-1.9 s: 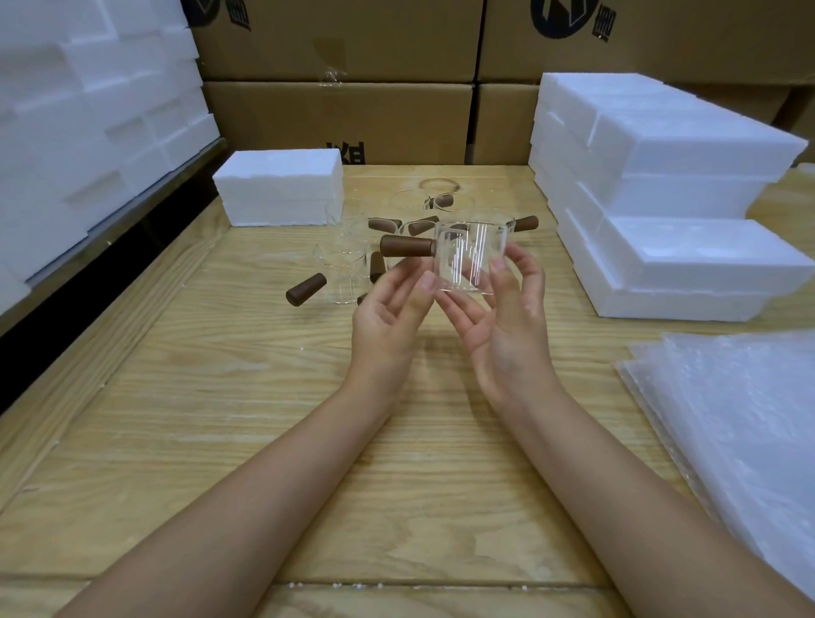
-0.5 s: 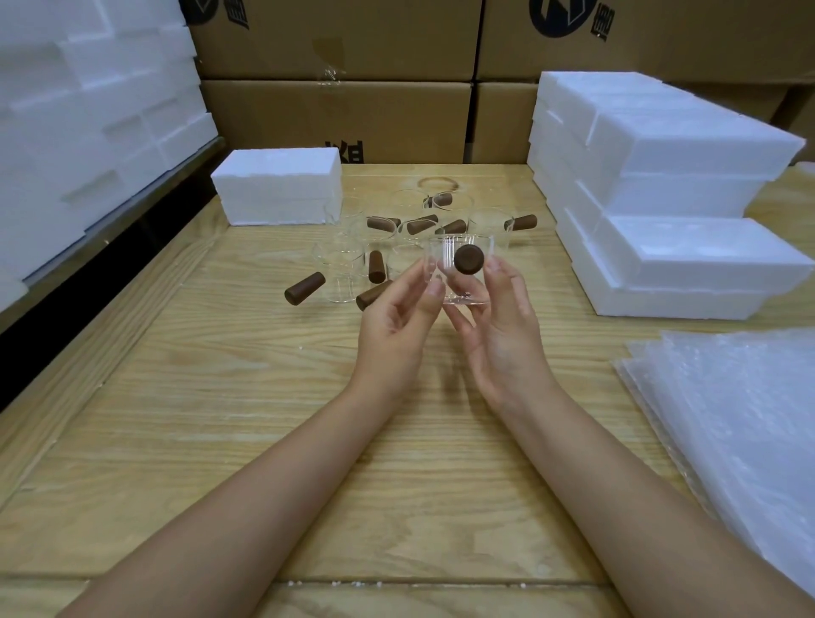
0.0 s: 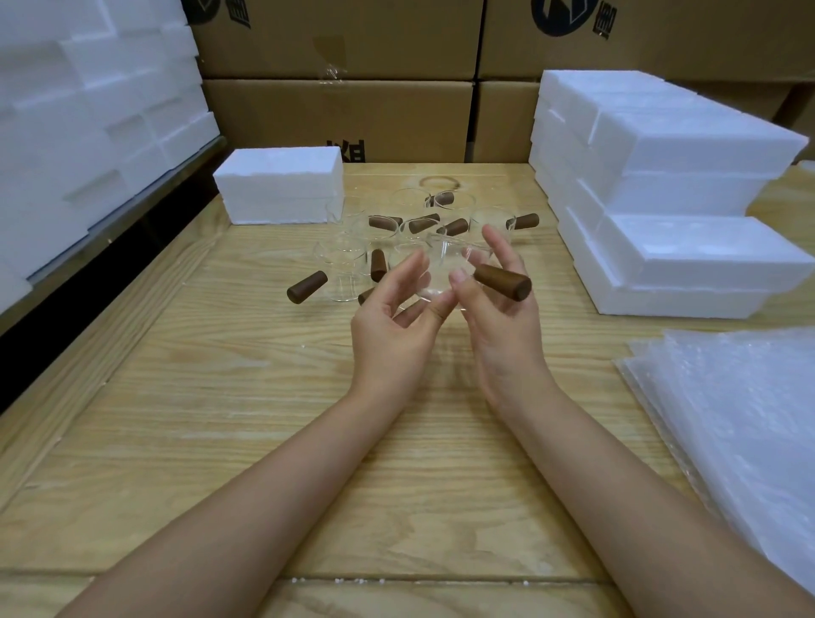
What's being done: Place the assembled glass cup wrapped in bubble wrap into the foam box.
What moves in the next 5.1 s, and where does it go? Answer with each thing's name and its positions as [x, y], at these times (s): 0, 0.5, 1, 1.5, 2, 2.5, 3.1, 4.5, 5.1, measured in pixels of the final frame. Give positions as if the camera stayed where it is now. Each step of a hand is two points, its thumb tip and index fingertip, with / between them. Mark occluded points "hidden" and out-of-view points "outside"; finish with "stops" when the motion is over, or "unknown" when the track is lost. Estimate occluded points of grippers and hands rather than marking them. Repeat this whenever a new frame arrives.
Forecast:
glass cup with wooden handle: [451, 270] [443, 280] [433, 280] [451, 289] [441, 289] [426, 300] [434, 288] [440, 289] [462, 307]
left hand: [458, 292]/[425, 249] [448, 289]/[429, 264] [441, 282]/[433, 272] [474, 323]/[426, 263] [453, 297]/[447, 275] [418, 273]/[464, 307] [436, 280]/[449, 270] [452, 268]/[440, 264] [488, 348]/[459, 261]
right hand: [446, 272]/[481, 227] [462, 273]/[458, 231] [481, 267]/[487, 273] [518, 276]/[493, 293] [495, 249]/[502, 278] [442, 284]/[433, 258] [504, 241]/[453, 264] [507, 251]/[501, 280] [528, 269]/[501, 299]

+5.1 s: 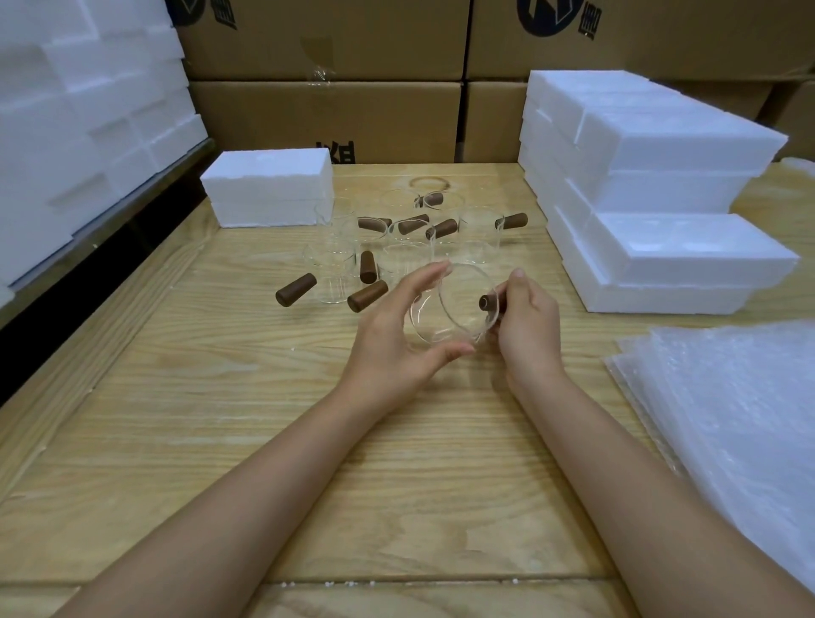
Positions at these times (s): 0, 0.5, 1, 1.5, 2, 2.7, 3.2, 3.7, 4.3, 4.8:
glass cup with wooden handle: [453, 307] [443, 306] [456, 309] [455, 310] [458, 312] [458, 312] [458, 312] [457, 312] [455, 312] [475, 289]
bubble wrap bag: [737, 433] [737, 433] [737, 433] [737, 433] hidden hidden [446, 314] [461, 303] [327, 213] [366, 291]
left hand: [477, 348]/[447, 261] [460, 343]/[431, 273] [477, 340]/[444, 280] [474, 341]/[437, 277] unknown
right hand: [516, 269]/[489, 299] [520, 260]/[493, 289] [523, 270]/[506, 300] [516, 268]/[518, 285] unknown

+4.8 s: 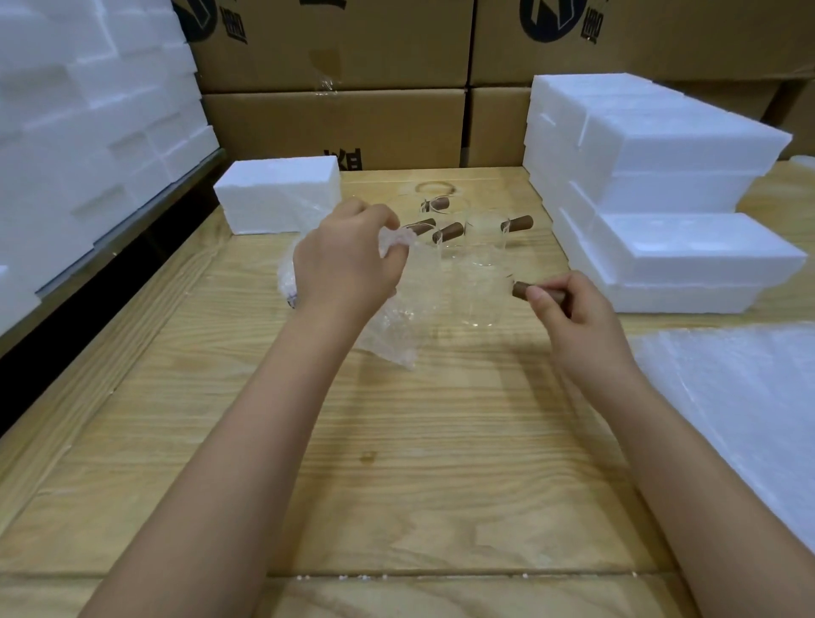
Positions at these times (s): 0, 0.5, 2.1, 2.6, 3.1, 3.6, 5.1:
glass cup with wooden handle: [481, 292] [447, 300] [469, 273] [464, 284] [456, 293] [439, 305] [458, 312]
bubble wrap bag: [376, 293] [368, 275] [502, 286] [495, 288] [504, 293] [469, 288] [498, 244]
left hand: [395, 225]/[391, 215] [408, 219]/[414, 218] [474, 276]/[454, 245] [522, 275]/[495, 258] [487, 260]/[458, 259] [452, 246]/[450, 240] [461, 290]/[453, 279]
right hand: [527, 288]/[526, 292] [498, 298]/[500, 293] [565, 306]/[532, 292] unknown

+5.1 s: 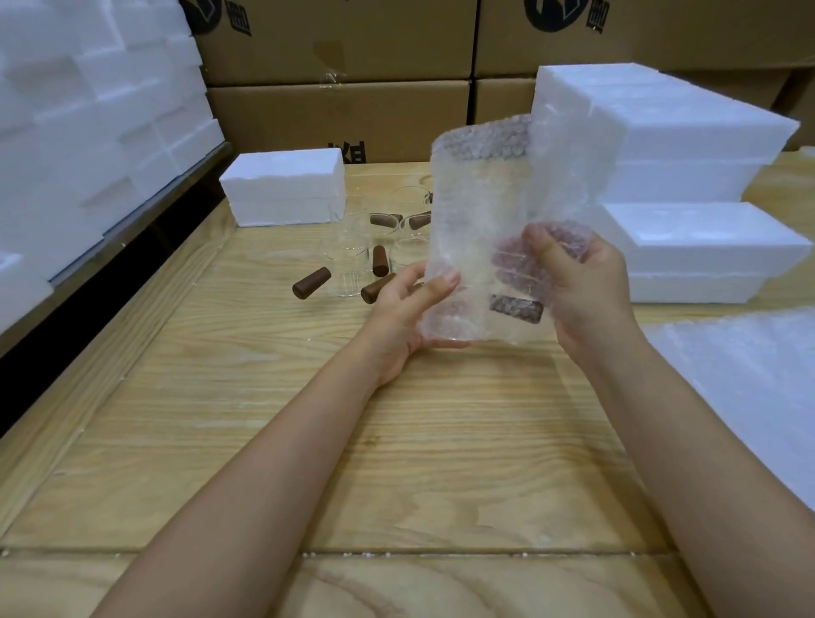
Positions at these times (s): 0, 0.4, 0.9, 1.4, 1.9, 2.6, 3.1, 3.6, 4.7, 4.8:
glass cup with wooden handle: [461, 303] [456, 323] [469, 319] [466, 320] [496, 298] [477, 307] [497, 315] [476, 290] [507, 270] [507, 270]
bubble wrap bag: [500, 233] [493, 280] [482, 322] [476, 323] [497, 297] [477, 305] [499, 313] [487, 289] [516, 268] [516, 268]
left hand: [464, 278]/[456, 268] [451, 306]/[456, 292] [474, 318]/[485, 270] [454, 304]/[470, 250] [511, 328]/[487, 249] [462, 299]/[475, 265] [515, 354]/[502, 272] [490, 315]/[465, 272] unknown
right hand: [523, 228]/[526, 231] [526, 245]/[533, 249] [481, 315]/[463, 282] [476, 305]/[458, 266] [510, 287]/[502, 249] [470, 292]/[466, 259] [497, 289]/[504, 276] [519, 272]/[515, 263] unknown

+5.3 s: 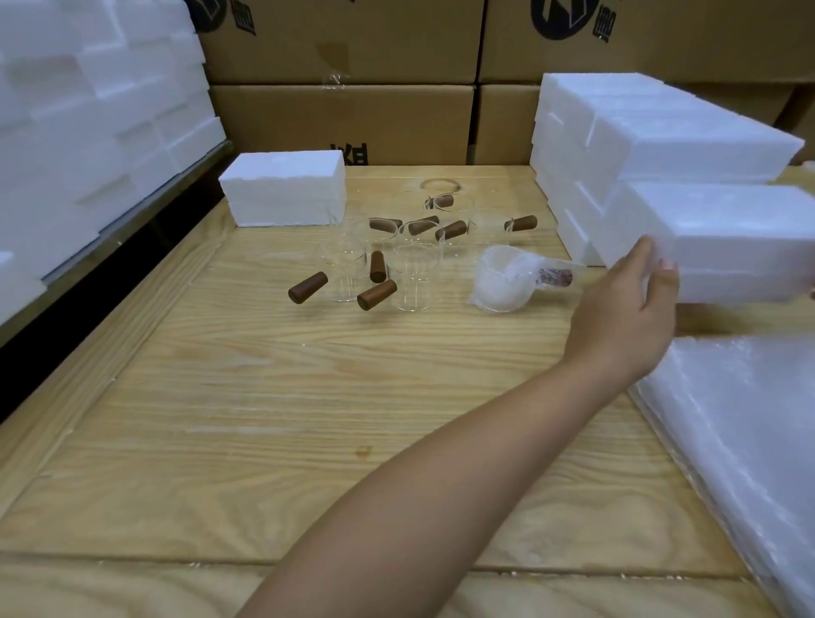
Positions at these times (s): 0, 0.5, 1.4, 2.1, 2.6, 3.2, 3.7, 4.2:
glass cup with wooden handle: [506, 279] [506, 279] [506, 279] [506, 279] [506, 279] [500, 277] [477, 244] [445, 262]
bubble wrap bag: [514, 278] [514, 278] [514, 278] [514, 278] [514, 278] [507, 275] [484, 242] [456, 262]
white foam box half: hidden hidden [211, 304] [477, 394] [460, 382] stops
white foam box half: hidden hidden [208, 370] [207, 346] stops

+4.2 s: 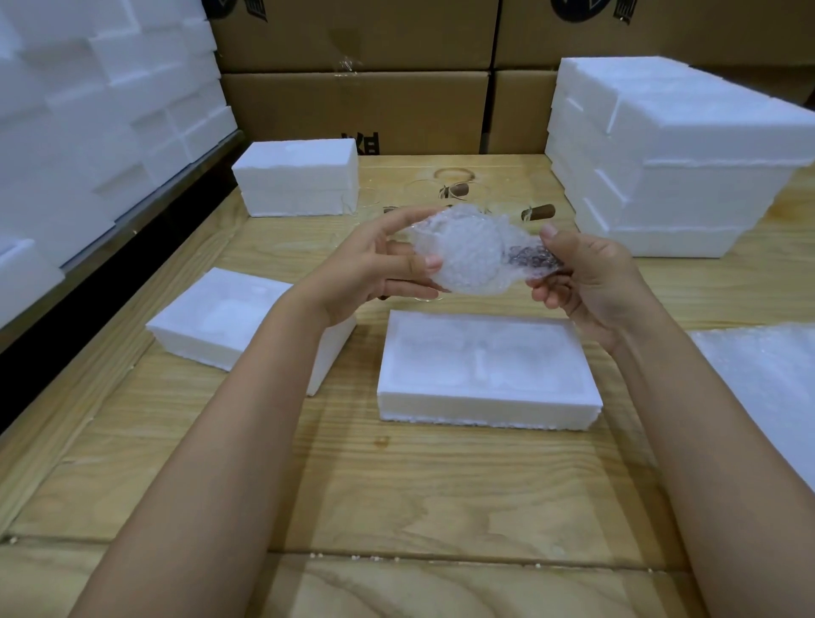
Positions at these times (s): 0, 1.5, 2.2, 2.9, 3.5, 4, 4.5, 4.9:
glass cup with wooden handle: [463, 251] [445, 276] [436, 337] stops
bubble wrap bag: [475, 251] [457, 273] [447, 336] stops
white foam box half: [236, 324] [236, 324] [236, 324] [236, 324] [257, 325] [331, 174] [476, 240] [511, 304]
left hand: [438, 267]/[446, 216] [428, 242]/[430, 252] [424, 321]/[439, 300] [437, 300]/[441, 300] [182, 308]/[179, 304] [231, 169]/[191, 154] [358, 208]/[325, 198] [412, 330]/[387, 265]
right hand: [540, 228]/[532, 254] [507, 265]/[521, 259] [487, 340]/[502, 331] [484, 349]/[494, 331] [539, 261]/[530, 252] [576, 199]/[537, 172] [609, 190]/[534, 197] [591, 271]/[569, 260]

